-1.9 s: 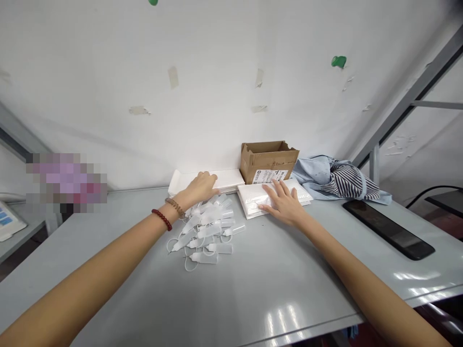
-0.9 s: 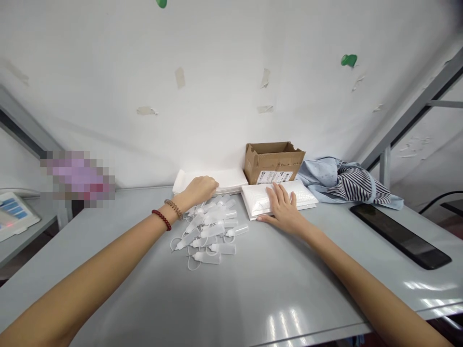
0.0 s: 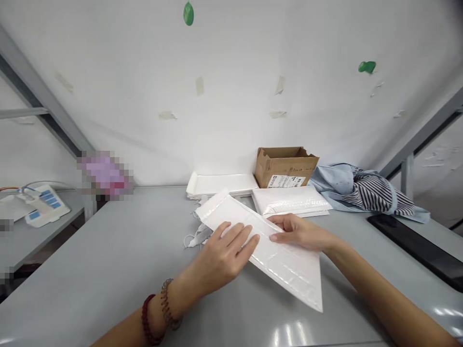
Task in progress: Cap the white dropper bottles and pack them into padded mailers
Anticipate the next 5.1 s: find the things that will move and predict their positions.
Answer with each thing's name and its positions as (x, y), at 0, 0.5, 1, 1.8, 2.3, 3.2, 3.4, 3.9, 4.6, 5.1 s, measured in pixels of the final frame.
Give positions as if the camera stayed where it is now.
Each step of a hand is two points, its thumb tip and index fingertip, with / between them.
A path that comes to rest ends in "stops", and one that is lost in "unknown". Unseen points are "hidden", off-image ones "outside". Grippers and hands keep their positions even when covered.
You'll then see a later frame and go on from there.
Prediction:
white padded mailer: (264, 249) (263, 256) (273, 259) (287, 257) (291, 257) (291, 262) (290, 262) (288, 263) (288, 257) (284, 261)
white dropper bottle: (218, 257) (218, 257) (218, 257) (218, 257) (219, 262) (237, 259) hidden hidden hidden hidden
right hand: (271, 232)/(258, 230) (275, 233)/(269, 234) (246, 301)/(236, 237) (280, 269)/(257, 241) (284, 275)/(256, 243) (271, 275)/(249, 245) (269, 281)/(245, 252) (270, 285)/(245, 256) (272, 275)/(246, 245) (267, 288)/(239, 260)

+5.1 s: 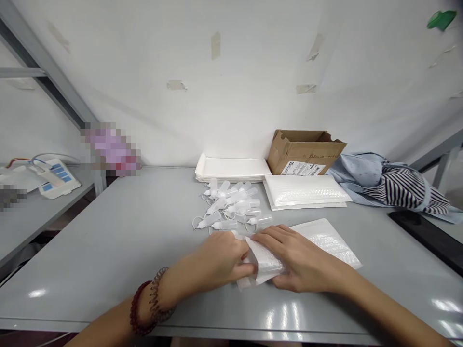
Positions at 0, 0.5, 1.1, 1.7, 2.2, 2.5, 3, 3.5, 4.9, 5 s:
white padded mailer: (302, 250) (307, 252) (316, 248) (311, 249) (308, 251) stops
white dropper bottle: (239, 234) (239, 234) (241, 236) (247, 255) hidden hidden hidden hidden hidden hidden
left hand: (249, 266)/(236, 270) (250, 262)/(255, 271) (232, 237)/(232, 236) (245, 260)/(239, 260) (250, 254)/(252, 264) (242, 253)/(249, 256) (245, 261)/(248, 262) (251, 267)/(257, 273) (246, 242)/(241, 248) (247, 245)/(246, 249)
right hand: (279, 273)/(251, 244) (274, 269)/(249, 235) (290, 258)/(265, 216) (283, 268)/(254, 227) (276, 268)/(249, 230) (275, 268)/(249, 231) (274, 271)/(247, 234) (274, 275)/(244, 238) (250, 307)/(247, 239) (250, 307)/(248, 237)

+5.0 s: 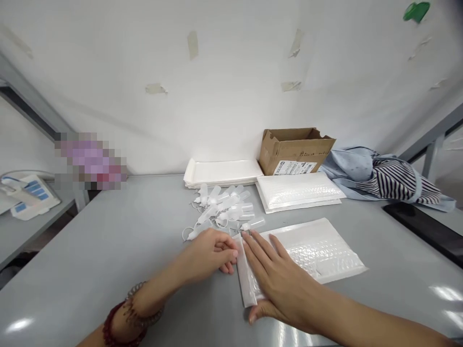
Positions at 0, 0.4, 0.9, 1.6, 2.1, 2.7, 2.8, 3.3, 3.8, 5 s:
white padded mailer: (301, 258) (302, 256) (300, 256) (308, 252) (302, 189) (302, 183) stops
white padded mailer: (223, 172) (223, 172) (223, 172) (223, 172) (223, 172) (223, 172) (223, 172) (223, 172) (226, 169) (284, 276)
left hand: (240, 257)/(239, 260) (236, 249)/(238, 259) (231, 264)/(236, 275) (249, 266)/(251, 277) (261, 195)/(255, 205) (274, 182)/(270, 185) (273, 185)/(269, 191) (218, 183)/(213, 178) (216, 180)/(212, 177) (285, 317)/(273, 310)
right hand: (246, 327)/(241, 246) (245, 313)/(243, 257) (250, 296)/(241, 287) (276, 277)/(261, 283) (356, 165)/(371, 152) (301, 184)/(302, 171) (299, 185)/(296, 175) (296, 188)/(296, 175) (293, 192)/(295, 173) (287, 316)/(269, 259)

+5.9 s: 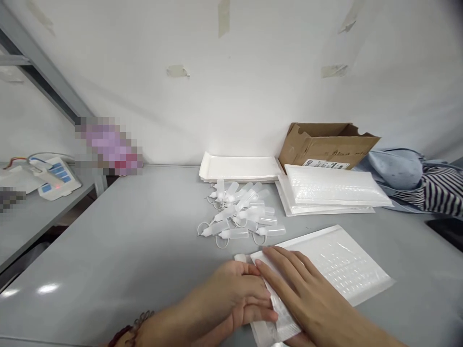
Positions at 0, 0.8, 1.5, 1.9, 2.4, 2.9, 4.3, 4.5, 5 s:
white padded mailer: (315, 280) (355, 298) (342, 286) (331, 281) (327, 281) (330, 282) (327, 286) stops
white dropper bottle: (234, 233) (234, 233) (234, 233) (239, 233) (251, 234) (253, 256) hidden hidden hidden
white dropper bottle: (216, 227) (216, 227) (216, 227) hidden hidden hidden (219, 229) (228, 252) (253, 268)
left hand: (277, 293)/(273, 277) (266, 280)/(274, 267) (250, 265)/(257, 278) (218, 236)/(226, 239) (240, 250)/(239, 251) (237, 266)/(238, 265) (211, 239)/(202, 239) (222, 264)/(215, 263) (250, 278)/(241, 279)
right hand: (280, 320)/(259, 263) (302, 300)/(265, 262) (312, 301)/(267, 241) (303, 302)/(262, 241) (296, 295)/(261, 239) (297, 296)/(261, 237) (289, 302)/(256, 245) (289, 303)/(257, 246) (284, 308)/(254, 246)

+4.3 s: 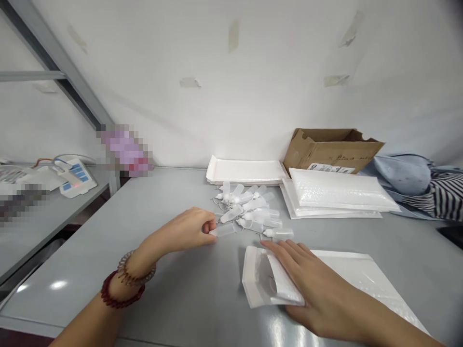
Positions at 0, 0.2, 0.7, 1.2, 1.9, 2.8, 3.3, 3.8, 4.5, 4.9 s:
white padded mailer: (329, 286) (327, 290) (328, 288) (329, 288) (330, 287) (332, 290) (332, 289) (332, 284) (337, 286) (341, 289)
white dropper bottle: (224, 230) (233, 253) (256, 269) hidden hidden hidden hidden hidden hidden hidden
left hand: (216, 239)/(208, 239) (227, 263)/(220, 262) (254, 279)/(245, 280) (262, 294)/(267, 313) (224, 227)/(224, 226) (262, 283)/(261, 285) (262, 282)/(263, 296) (251, 272)/(251, 283) (262, 268)/(265, 269) (267, 261)/(262, 254)
right hand: (293, 305)/(260, 247) (292, 305)/(261, 248) (287, 310)/(258, 248) (290, 310)/(257, 250) (288, 295)/(262, 242) (284, 300)/(258, 244) (286, 294)/(261, 241) (270, 302)/(262, 247) (287, 273)/(267, 269) (270, 286)/(262, 258)

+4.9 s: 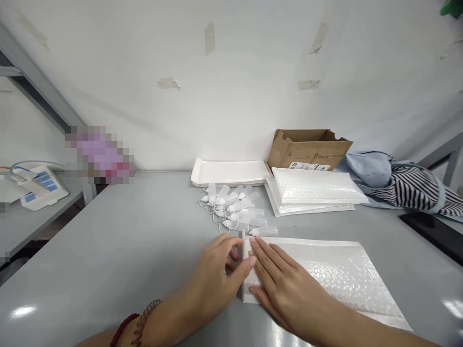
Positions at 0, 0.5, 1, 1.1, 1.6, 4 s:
white padded mailer: (318, 278) (299, 268) (303, 267) (305, 266) stops
left hand: (251, 259)/(247, 253) (226, 271)/(221, 277) (237, 259)/(229, 270) (243, 257)/(234, 272) (244, 263)/(243, 269) unknown
right hand: (255, 283)/(247, 257) (251, 295)/(238, 260) (246, 298)/(234, 263) (247, 298)/(237, 265) (264, 311)/(245, 273) (261, 317)/(247, 291)

